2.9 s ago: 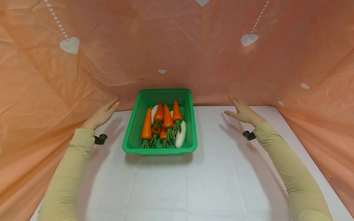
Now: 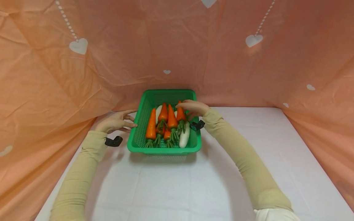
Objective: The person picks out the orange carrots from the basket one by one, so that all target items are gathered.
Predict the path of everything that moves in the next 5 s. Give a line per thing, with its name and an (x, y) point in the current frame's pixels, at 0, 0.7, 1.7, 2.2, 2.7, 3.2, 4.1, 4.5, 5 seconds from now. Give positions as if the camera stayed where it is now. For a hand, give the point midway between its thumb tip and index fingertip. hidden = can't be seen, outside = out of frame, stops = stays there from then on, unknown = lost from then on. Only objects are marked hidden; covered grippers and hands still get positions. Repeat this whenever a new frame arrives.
orange carrot with green top: (181, 114) (177, 115) (178, 107) (203, 101) (214, 116) (210, 119) (208, 116) (208, 117) (206, 114)
right hand: (177, 105) (175, 110) (175, 105) (203, 99) (213, 115) (209, 119) (206, 117) (208, 113) (194, 94)

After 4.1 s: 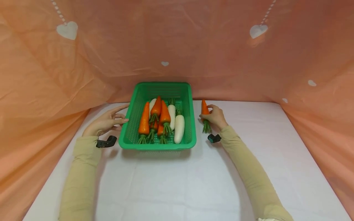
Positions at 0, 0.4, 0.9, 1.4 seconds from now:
right hand: (202, 111) (204, 107) (191, 88) (165, 100)

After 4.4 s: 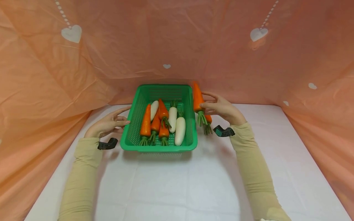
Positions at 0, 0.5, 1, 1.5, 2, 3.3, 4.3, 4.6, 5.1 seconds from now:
orange carrot with green top: (197, 99) (216, 106) (217, 113) (216, 114) (215, 114) hidden (216, 114) stops
right hand: (199, 99) (216, 106) (216, 113) (215, 114) (217, 113) (178, 96) (163, 106) (161, 106) (160, 115)

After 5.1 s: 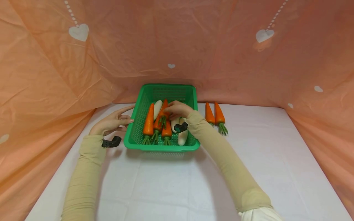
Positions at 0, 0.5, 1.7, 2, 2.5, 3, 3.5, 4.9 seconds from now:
orange carrot with green top: (164, 110) (164, 111) (183, 101) (202, 100) (227, 108) (234, 119) (232, 121) (228, 115)
right hand: (163, 115) (161, 111) (185, 102) (204, 101) (229, 109) (235, 120) (232, 122) (233, 108)

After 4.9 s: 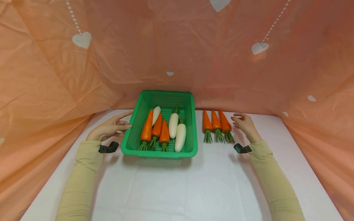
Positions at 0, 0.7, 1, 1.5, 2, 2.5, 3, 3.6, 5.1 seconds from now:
orange carrot with green top: (147, 128) (147, 128) (147, 128) (147, 128) (141, 126) (139, 124) (145, 115) (183, 97) (235, 122)
right hand: (230, 115) (177, 103) (158, 114) (144, 120) (140, 124) (139, 129) (144, 120) (183, 103) (236, 125)

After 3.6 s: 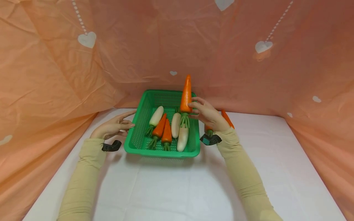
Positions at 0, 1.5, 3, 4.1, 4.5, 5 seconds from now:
orange carrot with green top: (186, 96) (238, 122) stops
right hand: (186, 102) (239, 125) (241, 128) (203, 101) (174, 113) (163, 119)

